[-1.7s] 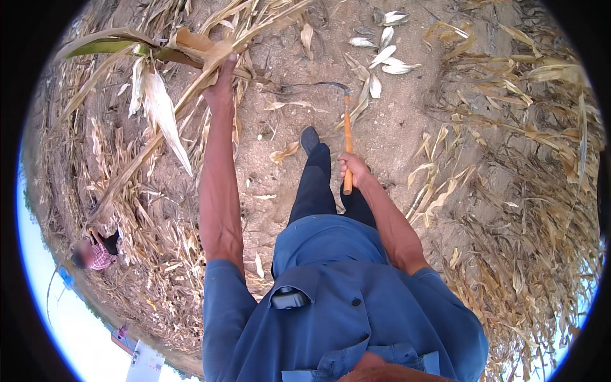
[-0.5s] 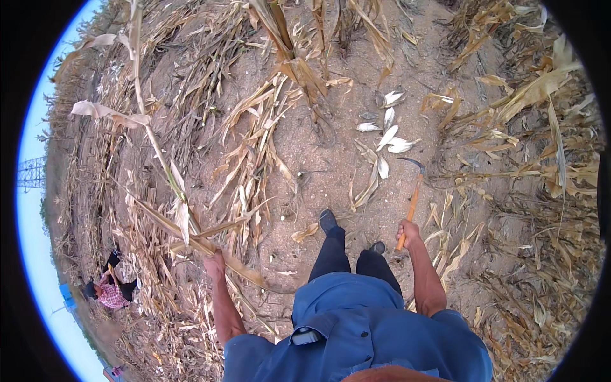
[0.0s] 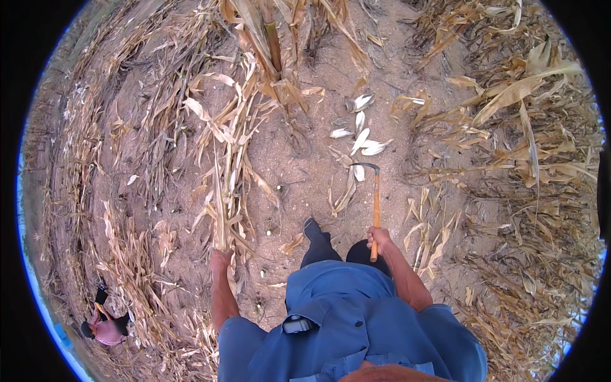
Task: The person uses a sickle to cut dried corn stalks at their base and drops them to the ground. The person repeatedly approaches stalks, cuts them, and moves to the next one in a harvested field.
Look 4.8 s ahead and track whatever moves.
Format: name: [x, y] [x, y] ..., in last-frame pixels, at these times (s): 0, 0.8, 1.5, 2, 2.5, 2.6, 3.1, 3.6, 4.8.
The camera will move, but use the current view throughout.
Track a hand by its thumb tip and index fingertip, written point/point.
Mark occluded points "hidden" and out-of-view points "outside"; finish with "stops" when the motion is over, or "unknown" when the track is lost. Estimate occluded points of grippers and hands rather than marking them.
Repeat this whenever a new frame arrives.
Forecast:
sickle with orange wooden handle: [376, 205] [347, 173] [330, 198] [386, 184] [399, 225] [413, 226] [456, 203] [442, 188] [447, 194]
dried corn stalk with broad brown leaves: [272, 48] [267, 65] [256, 170] [147, 216] [240, 176] [240, 176] [240, 176] [240, 176] hidden
bunch of leafy dried corn stalks: hidden hidden hidden [482, 112] [482, 112] [482, 112] [482, 112] [482, 112] [503, 73]
left hand: [233, 250]/[219, 254] [280, 62]/[275, 64] [244, 168]/[255, 180] [172, 226]/[170, 234] [276, 250]/[269, 242] [281, 251]/[274, 244] [372, 200]/[366, 182] [502, 151]/[494, 143] [494, 80]/[482, 69]
right hand: [369, 229]/[371, 232] [343, 196]/[346, 198] [336, 223]/[339, 224] [377, 208]/[379, 209] [393, 229]/[395, 231] [405, 229]/[406, 231] [429, 218]/[429, 221] [428, 219]/[429, 221] [429, 205]/[429, 207]

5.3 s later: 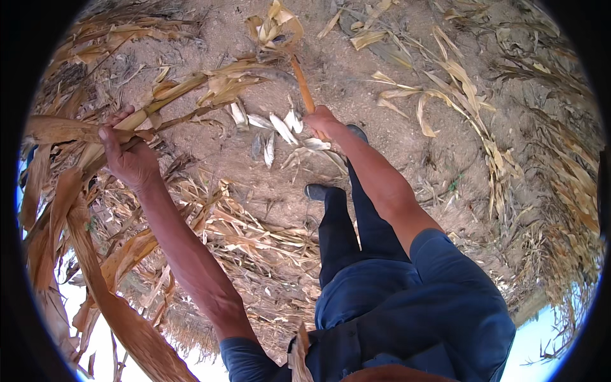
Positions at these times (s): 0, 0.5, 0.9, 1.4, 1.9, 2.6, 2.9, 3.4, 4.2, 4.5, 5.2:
sickle with orange wooden handle: [305, 91] [328, 106] [340, 101] [270, 148] [319, 127] [257, 271] [280, 179] [325, 92] [278, 176] [269, 183] [245, 183]
bunch of leafy dried corn stalks: [119, 132] [157, 243] [199, 287] [265, 345] [303, 369] outside [289, 352] [298, 289] [227, 246] stops
dried corn stalk with long drooping leaf: [172, 264] [172, 264] [172, 264] [172, 264] [172, 264] [172, 264] [172, 264] [172, 264] [172, 264] [172, 264] [146, 271]
left hand: [100, 132]/[114, 119] [142, 244]/[150, 235] [182, 308]/[186, 300] outside/[254, 378] outside outside [324, 341]/[327, 342] [338, 302]/[340, 304] [220, 275]/[216, 276] [198, 268]/[193, 266] [155, 266]/[161, 270]
right hand: [308, 119]/[311, 122] [343, 144]/[346, 144] [355, 143]/[358, 142] [297, 186]/[300, 186] [331, 158]/[335, 159] [289, 282]/[290, 280] [306, 199]/[308, 197] [347, 117]/[351, 117] [310, 202]/[311, 201] [304, 211]/[304, 212] [279, 212]/[281, 212]

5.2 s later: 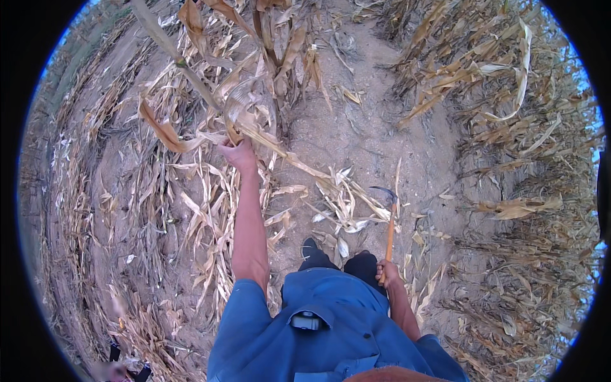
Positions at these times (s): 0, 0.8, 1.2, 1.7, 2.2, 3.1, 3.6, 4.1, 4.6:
sickle with orange wooden handle: [390, 234] [406, 205] [402, 199] [336, 184] [305, 193] [387, 187] [368, 197] [347, 194] [367, 193]
dried corn stalk with long drooping leaf: [220, 110] [221, 125] [210, 150] [197, 150] [197, 198] [142, 265] [238, 203] stops
left hand: [248, 134]/[231, 139] [267, 140]/[256, 139] [267, 142]/[259, 138] [242, 134]/[235, 133] [233, 169]/[228, 166] [176, 262]/[172, 264] [215, 260]/[194, 265] [320, 297]/[317, 301] [312, 270]/[308, 268]
right hand: [379, 263]/[381, 264] [401, 232]/[403, 232] [405, 224]/[406, 225] [339, 213]/[342, 214] [315, 217]/[318, 218] [386, 211]/[388, 211] [379, 222]/[381, 222] [362, 216]/[365, 216] [374, 214]/[377, 214]

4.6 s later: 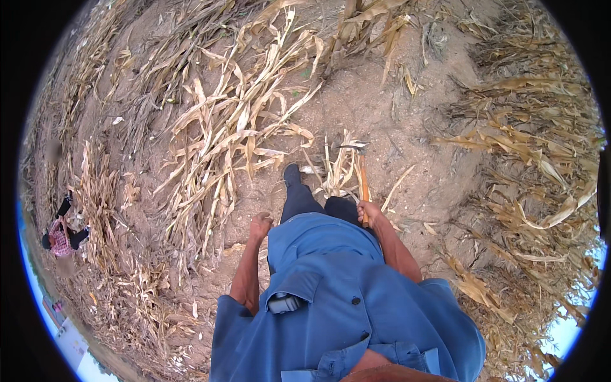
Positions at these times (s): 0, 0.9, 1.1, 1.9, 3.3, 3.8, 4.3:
sickle with orange wooden handle: [364, 181] [380, 191] [377, 190] [382, 201] [402, 210] [392, 178] [370, 106]
dried brown corn stalk: [368, 19] [368, 19] [368, 19] [368, 19] [368, 19] [368, 19] outside
left hand: [270, 220]/[268, 214] [275, 210]/[272, 208] [272, 209]/[270, 206] [275, 214]/[274, 210] [298, 215]/[294, 213] [299, 169]/[294, 168] [365, 12]/outside
right hand: [358, 204]/[360, 206] [368, 203]/[370, 206] [366, 203]/[368, 206] [370, 209]/[371, 212] [391, 215]/[393, 217] [379, 189]/[379, 191] [355, 122]/[356, 125]

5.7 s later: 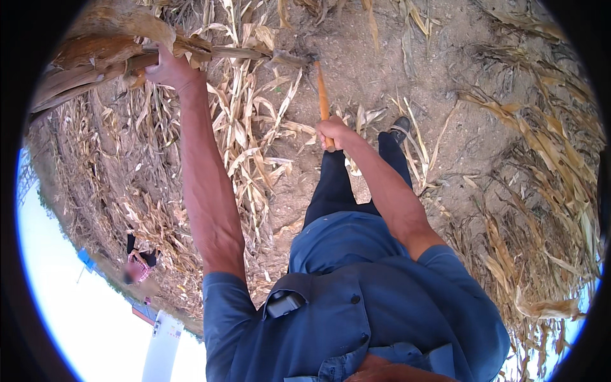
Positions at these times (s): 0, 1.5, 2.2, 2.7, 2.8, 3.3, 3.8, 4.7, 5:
sickle with orange wooden handle: [323, 98] [403, 132] [424, 156] [444, 189] [448, 188] [522, 206] hidden hidden hidden
dried brown corn stalk: [153, 53] [220, 62] [220, 62] [220, 62] [220, 62] hidden hidden hidden hidden
ear of corn in dry husk: hidden hidden [589, 215] [589, 215] [589, 215] [589, 215] [585, 229] [540, 178] [550, 179]
left hand: [164, 43]/[155, 48] [211, 226]/[197, 228] [278, 157]/[275, 155] [374, 142]/[371, 119] [432, 151]/[436, 124] [587, 224]/[597, 193] [579, 220]/[579, 186] [558, 219]/[564, 198] [568, 221]/[578, 194]
right hand: [317, 129]/[320, 130] [391, 160]/[394, 161] [401, 169]/[401, 173] [429, 184]/[427, 189] [431, 183]/[430, 189] [499, 211]/[495, 209] [590, 235]/[586, 233] [516, 151]/[513, 150] [513, 152]/[511, 151]

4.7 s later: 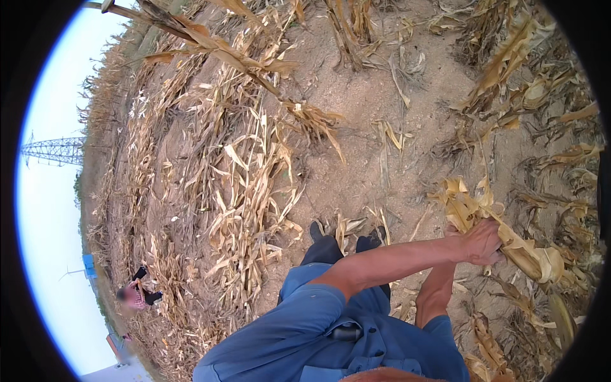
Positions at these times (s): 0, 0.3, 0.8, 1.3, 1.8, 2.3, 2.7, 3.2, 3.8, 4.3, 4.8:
sickle with orange wooden handle: hidden hidden hidden hidden [397, 261] [419, 249] [434, 239] [418, 233] [395, 181] [352, 147] [409, 111]
ear of corn in dry husk: [482, 234] [488, 227] [471, 222] [447, 213] [396, 229] [281, 203] [298, 278] hidden hidden hidden hidden
slender dried corn stalk: [224, 53] [224, 53] [224, 53] [224, 53] [224, 53] [224, 53] [224, 53] [224, 53] [224, 53] [246, 68] [244, 77]
left hand: [501, 258]/[504, 233] [500, 248]/[505, 210] [467, 239]/[466, 220] [459, 227]/[460, 221] [401, 232]/[389, 228] [289, 205]/[280, 207] [294, 292]/[282, 290] [310, 261]/[305, 262] [244, 110]/[240, 106] [257, 61]/[249, 65] [243, 64]/[246, 70]
right hand: [468, 225]/[464, 225] [464, 227]/[460, 226] [443, 233]/[440, 232] [435, 228]/[433, 225] [387, 258]/[383, 257] [410, 254]/[408, 259] [422, 256]/[420, 262] [414, 267]/[416, 273] [395, 229]/[399, 237] [347, 182]/[350, 187] [388, 127]/[388, 131]

